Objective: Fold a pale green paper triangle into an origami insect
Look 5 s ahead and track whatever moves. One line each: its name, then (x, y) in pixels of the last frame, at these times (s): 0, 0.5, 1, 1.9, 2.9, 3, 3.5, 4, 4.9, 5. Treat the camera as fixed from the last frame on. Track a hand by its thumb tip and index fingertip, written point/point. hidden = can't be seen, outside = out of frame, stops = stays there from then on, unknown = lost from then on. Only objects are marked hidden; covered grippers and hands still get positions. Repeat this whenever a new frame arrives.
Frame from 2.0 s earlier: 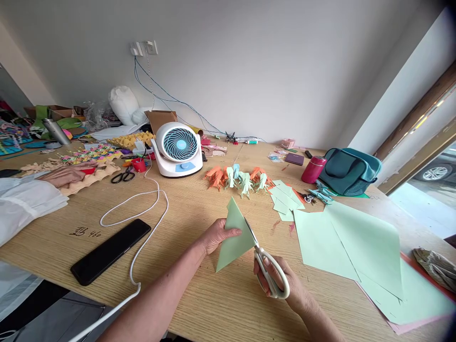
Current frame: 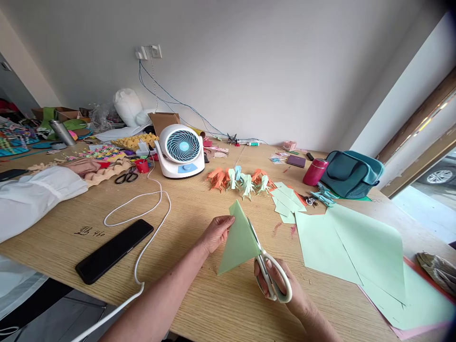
pale green paper triangle: (239, 241) (239, 241) (240, 243) hidden (239, 249) (239, 249) (239, 252) (236, 255) stops
right hand: (266, 259)/(258, 278) (264, 258)/(259, 279) (263, 258)/(254, 276) (263, 259)/(254, 277) (262, 261)/(253, 280) (262, 261)/(254, 281) (262, 260)/(262, 290) (258, 261)/(259, 293) (258, 262)/(259, 289) (258, 262)/(260, 289)

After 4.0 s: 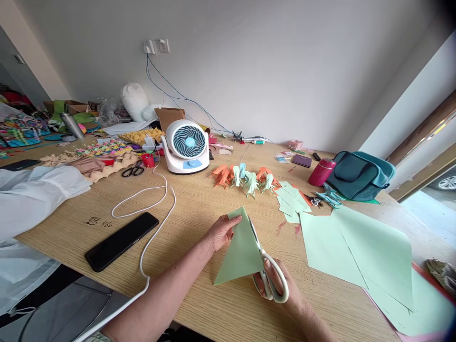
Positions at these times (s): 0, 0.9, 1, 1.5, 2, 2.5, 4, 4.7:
pale green paper triangle: (241, 252) (241, 255) (241, 255) (242, 256) (243, 259) (244, 261) (241, 247) (246, 250)
white-handled scissors: (266, 261) (267, 261) (267, 261) (267, 261) (268, 259) (268, 259) (328, 240) (343, 256)
left hand: (242, 217)/(245, 219) (245, 220)/(247, 222) (245, 220)/(247, 222) (247, 222)/(249, 224) (248, 223)/(249, 227) (250, 226)/(250, 230) (243, 215)/(240, 217) (247, 219)/(245, 221)
right hand: (263, 258)/(263, 290) (263, 260)/(263, 286) (263, 259)/(264, 286) (263, 259)/(264, 287) (263, 257)/(263, 283) (264, 256)/(262, 275) (325, 247)/(329, 251) (264, 250)/(270, 264)

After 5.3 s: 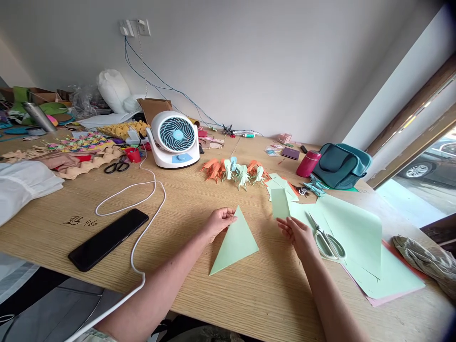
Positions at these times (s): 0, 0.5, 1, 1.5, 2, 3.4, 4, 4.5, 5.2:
pale green paper triangle: (236, 243) (246, 224) (249, 217) (250, 219) (245, 208) (248, 206) (240, 228) stops
left hand: (242, 218)/(238, 215) (235, 208)/(229, 210) (249, 225)/(243, 226) (255, 234)/(251, 233) (243, 218)/(237, 222) (219, 194)/(218, 197) (218, 199)/(220, 198) stops
right hand: (286, 216)/(285, 221) (256, 230)/(251, 225) (251, 235)/(255, 237) (248, 238)/(260, 245) (255, 233)/(264, 243) (269, 228)/(269, 233) (265, 233)/(262, 223) (254, 246)/(251, 229) (255, 244)/(253, 230)

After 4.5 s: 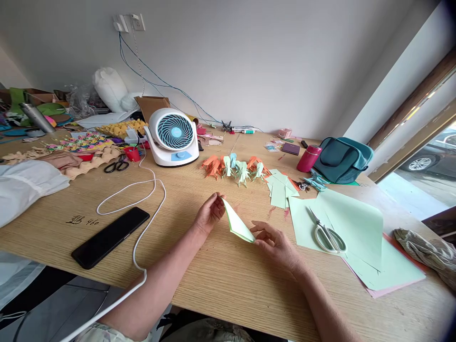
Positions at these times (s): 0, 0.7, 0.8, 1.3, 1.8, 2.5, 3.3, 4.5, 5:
pale green paper triangle: (238, 225) (239, 225) (239, 225) (246, 220) (241, 236) (245, 241) (243, 241) (231, 232) (231, 235)
left hand: (218, 195)/(218, 195) (217, 196)/(218, 195) (218, 196)/(219, 195) (219, 194)/(219, 196) (229, 202)/(227, 199) (254, 252)/(264, 238) (246, 235)/(246, 237) (244, 246)/(248, 249) (245, 248)/(249, 250)
right hand: (255, 241)/(252, 225) (255, 239)/(253, 226) (255, 241)/(253, 226) (261, 233)/(253, 232) (265, 232)/(255, 230) (265, 236)/(256, 231) (266, 232)/(264, 232) (264, 246)/(262, 251) (269, 248)/(267, 252)

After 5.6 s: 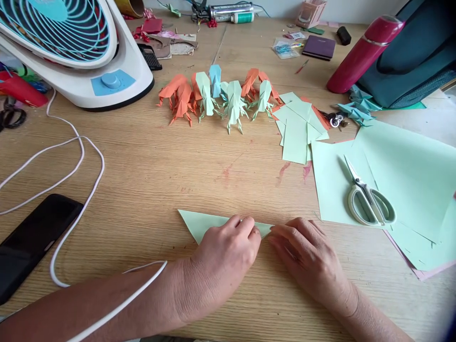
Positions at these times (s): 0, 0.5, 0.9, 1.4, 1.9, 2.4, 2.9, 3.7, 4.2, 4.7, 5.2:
pale green paper triangle: (214, 227) (214, 227) (214, 226) (214, 227) (231, 243) (228, 243) stops
left hand: (239, 245)/(250, 245) (243, 241)/(252, 243) (242, 241)/(252, 244) (245, 241)/(251, 242) (239, 229)/(231, 238) (222, 221)/(218, 232) (216, 219)/(215, 226) (216, 218)/(214, 224) (216, 217)/(215, 225) (216, 217)/(214, 223) (220, 226)/(227, 216)
right hand: (279, 238)/(273, 236) (283, 234)/(279, 232) (282, 231)/(278, 232) (280, 230)/(276, 232) (277, 227)/(276, 230) (273, 228)/(277, 232) (267, 227)/(279, 233) (270, 241)/(255, 229) (267, 244)/(253, 228) (266, 244)/(252, 229) (263, 244)/(248, 231)

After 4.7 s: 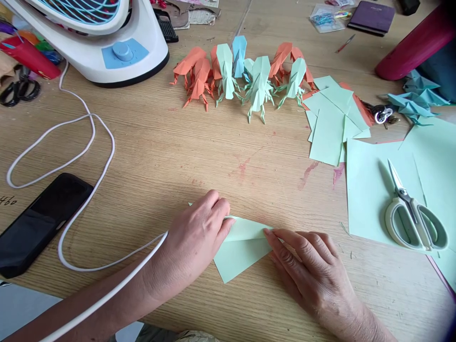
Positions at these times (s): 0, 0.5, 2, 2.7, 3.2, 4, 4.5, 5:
pale green paper triangle: (239, 245) (238, 247) (231, 233) stops
left hand: (229, 216)/(225, 222) (233, 227)/(240, 217) (243, 261)/(261, 234) (241, 262)/(260, 235) (244, 262)/(260, 235) (245, 263)/(259, 234) (249, 269)/(258, 234) (253, 285)/(256, 233)
right hand: (282, 253)/(269, 235) (279, 254)/(264, 237) (295, 267)/(283, 249) (299, 268)/(287, 249) (299, 269)/(286, 246) (294, 263)/(280, 241) (292, 257)/(282, 234) (292, 260)/(281, 236)

